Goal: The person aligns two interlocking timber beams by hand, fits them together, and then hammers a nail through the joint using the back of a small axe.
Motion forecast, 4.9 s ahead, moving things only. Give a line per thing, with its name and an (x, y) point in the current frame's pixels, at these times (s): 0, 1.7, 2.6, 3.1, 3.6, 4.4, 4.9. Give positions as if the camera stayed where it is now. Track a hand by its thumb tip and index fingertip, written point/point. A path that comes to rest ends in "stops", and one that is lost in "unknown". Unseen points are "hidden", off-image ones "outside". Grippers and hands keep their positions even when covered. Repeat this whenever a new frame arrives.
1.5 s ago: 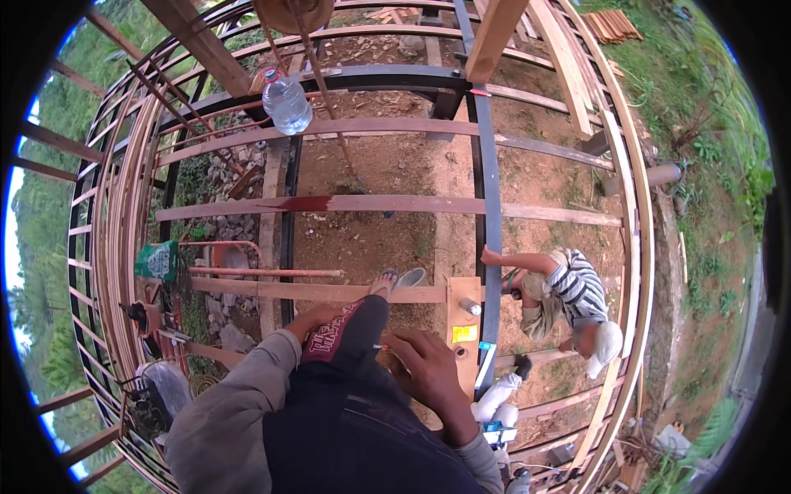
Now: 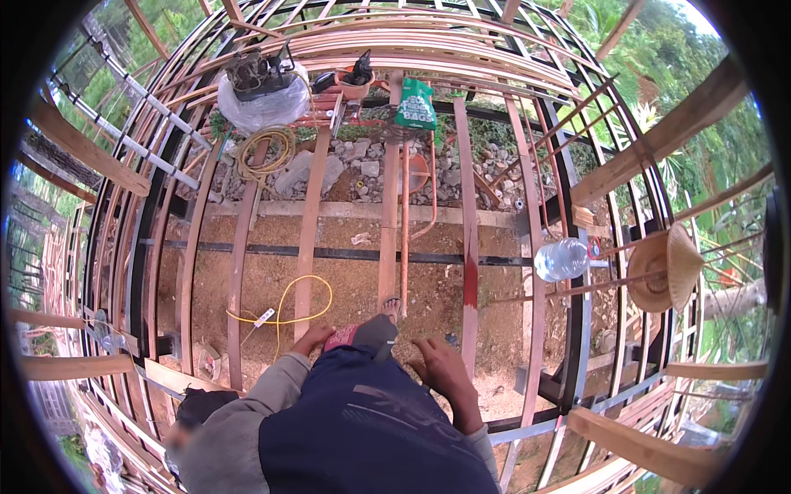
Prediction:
left hand: (337, 326)/(332, 329) (229, 176)/(229, 178) (226, 94)/(227, 99) (279, 36)/(280, 42) (303, 56)/(305, 57) (306, 61)/(303, 64) (307, 61)/(304, 64)
right hand: (412, 363)/(415, 341) (271, 94)/(271, 94) (309, 39)/(312, 40) (330, 47)/(333, 49) (341, 48)/(343, 49) (352, 70)/(354, 69) (354, 68)/(357, 70)

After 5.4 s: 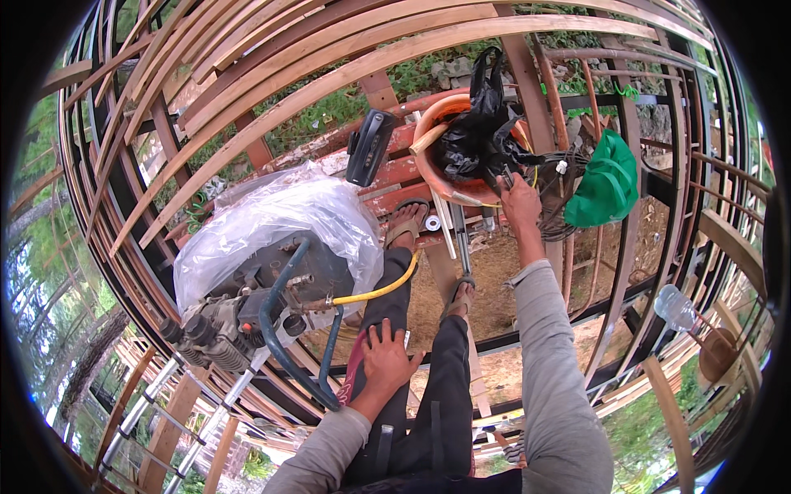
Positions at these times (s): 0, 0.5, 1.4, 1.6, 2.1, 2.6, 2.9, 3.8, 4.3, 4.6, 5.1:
small axe: (489, 220) (497, 221) (507, 444) (512, 444) (538, 473) (578, 491) (575, 443) hidden hidden hidden hidden
bunch of nails: (506, 178) (483, 187) hidden hidden hidden outside (536, 484) (602, 461) (603, 457) stops
left hand: (420, 352)/(398, 329) (417, 353)/(395, 332) (447, 391)/(454, 384) (491, 394)/(484, 383) (557, 483)/(535, 477) (597, 488)/(590, 488) (583, 442)/(577, 443) (642, 374)/(643, 366) (633, 405)/(631, 400) (619, 412)/(620, 405) (626, 409)/(629, 398)
right hand: (496, 182)/(511, 181) (485, 205)/(500, 195) outside/(505, 466) (501, 493)/(504, 463) outside/(531, 485) outside/(540, 492) (536, 487)/(528, 485) (606, 462)/(601, 459) (589, 454)/(588, 454) (593, 457)/(591, 457) (606, 450)/(604, 450)

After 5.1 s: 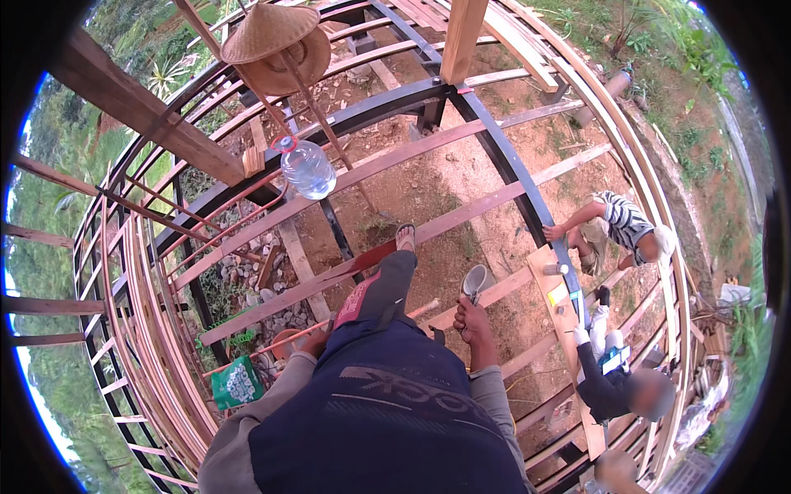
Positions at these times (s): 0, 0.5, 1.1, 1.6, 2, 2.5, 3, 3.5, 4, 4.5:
small axe: hidden (340, 183) (347, 103) (334, 60) (327, 35) (320, 14) outside outside outside outside
bunch of nails: (471, 298) (491, 184) (458, 50) outside outside outside outside outside outside outside
left hand: (335, 331)/(325, 325) (349, 189)/(335, 196) (358, 104)/(354, 113) (360, 85)/(355, 96) (347, 43)/(346, 52) (328, 12)/(326, 15) outside/(327, 1) outside/(333, 1) outside outside
right hand: (461, 293)/(460, 301) (479, 181)/(480, 189) (460, 119)/(469, 128) outside outside outside outside outside outside outside

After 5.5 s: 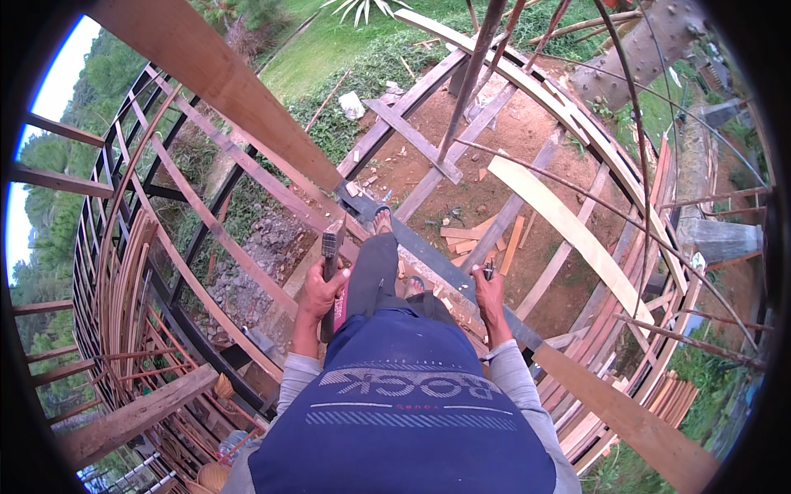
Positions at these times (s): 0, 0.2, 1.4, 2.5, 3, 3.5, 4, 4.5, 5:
small axe: (330, 266) (315, 198) (324, 46) outside outside (558, 12) (584, 29) (593, 24) (624, 50)
bunch of nails: (487, 269) (503, 230) (500, 17) hidden hidden hidden hidden hidden (617, 63)
left hand: (348, 271)/(340, 269) (327, 203)/(321, 199) (338, 50)/(332, 51) outside outside (547, 9)/(553, 17) (584, 27)/(574, 27) (597, 22)/(588, 23) (623, 55)/(622, 58)
right hand: (474, 263)/(471, 273) (490, 221)/(485, 229) (483, 18)/(486, 17) (502, 1)/(498, 12) (525, 15)/(511, 13) (537, 30)/(527, 31) (503, 61)/(498, 56) (517, 59)/(511, 57) (614, 53)/(612, 60)

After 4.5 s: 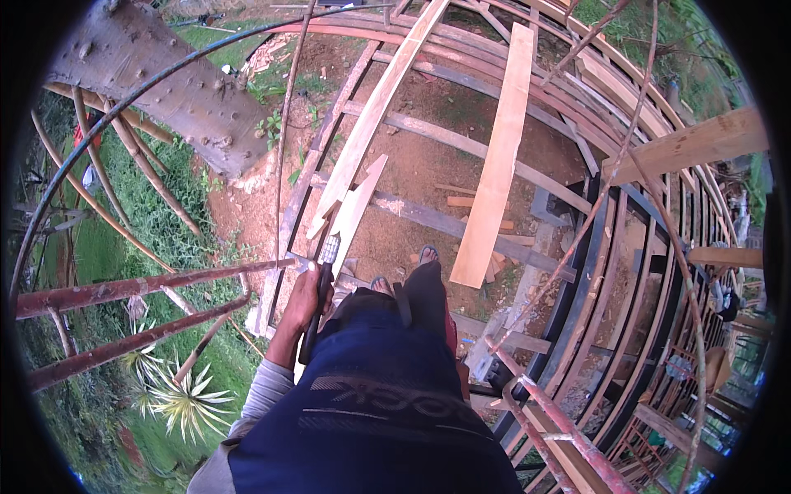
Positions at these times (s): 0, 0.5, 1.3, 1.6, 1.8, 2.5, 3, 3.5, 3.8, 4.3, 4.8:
small axe: (324, 272) (362, 163) (409, 152) (464, 171) (472, 174) (486, 184) (476, 180) stops
bunch of nails: hidden (416, 184) (424, 158) hidden hidden hidden (487, 177) (487, 179) (488, 181) (484, 182) (495, 174)
left hand: (309, 261)/(326, 284) (382, 164)/(376, 161) (351, 178)/(351, 178) (317, 197)/(310, 195) (311, 203)/(303, 203) (325, 199)/(317, 205) (319, 204)/(305, 208) (318, 207)/(304, 209) (320, 201)/(306, 206) stops
right hand: (451, 354)/(449, 362) (398, 200)/(399, 194) (413, 166)/(421, 162) (461, 177)/(470, 180) (472, 181)/(482, 183) (489, 184)/(496, 187) (485, 177)/(490, 179) (484, 182)/(487, 179) (485, 185)/(488, 185) (485, 184)/(486, 184) (492, 178)/(495, 177)

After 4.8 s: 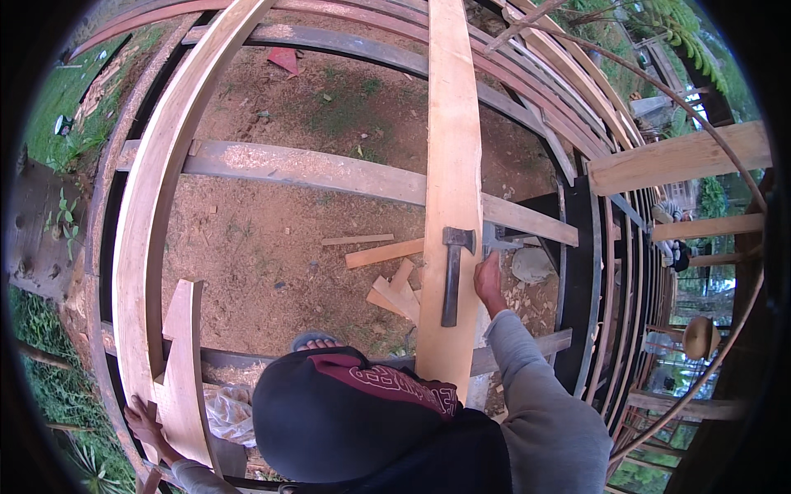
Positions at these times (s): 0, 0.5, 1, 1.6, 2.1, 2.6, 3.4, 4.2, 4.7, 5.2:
bunch of nails: (487, 251) (444, 206) (445, 208) hidden hidden hidden hidden hidden hidden (371, 294)
short notched timber beam: (183, 389) (183, 389) (183, 389) (183, 389) outside outside outside (241, 491) (222, 489) (226, 487)
left hand: (138, 398)/(125, 404) (142, 402)/(127, 401) (149, 405)/(130, 399) (163, 448)/(152, 452) (219, 476)/(201, 480) (218, 493)/outside outside outside (190, 485)/outside (174, 458)/(153, 457)
right hand: (482, 261)/(486, 257) (458, 214)/(452, 199) (465, 220)/(457, 193) (215, 319)/(183, 283) (203, 345)/(211, 335) (209, 311)/(216, 296) (242, 386)/(208, 349) (255, 350)/(222, 333) (250, 399)/(215, 369) (227, 402)/(194, 364)

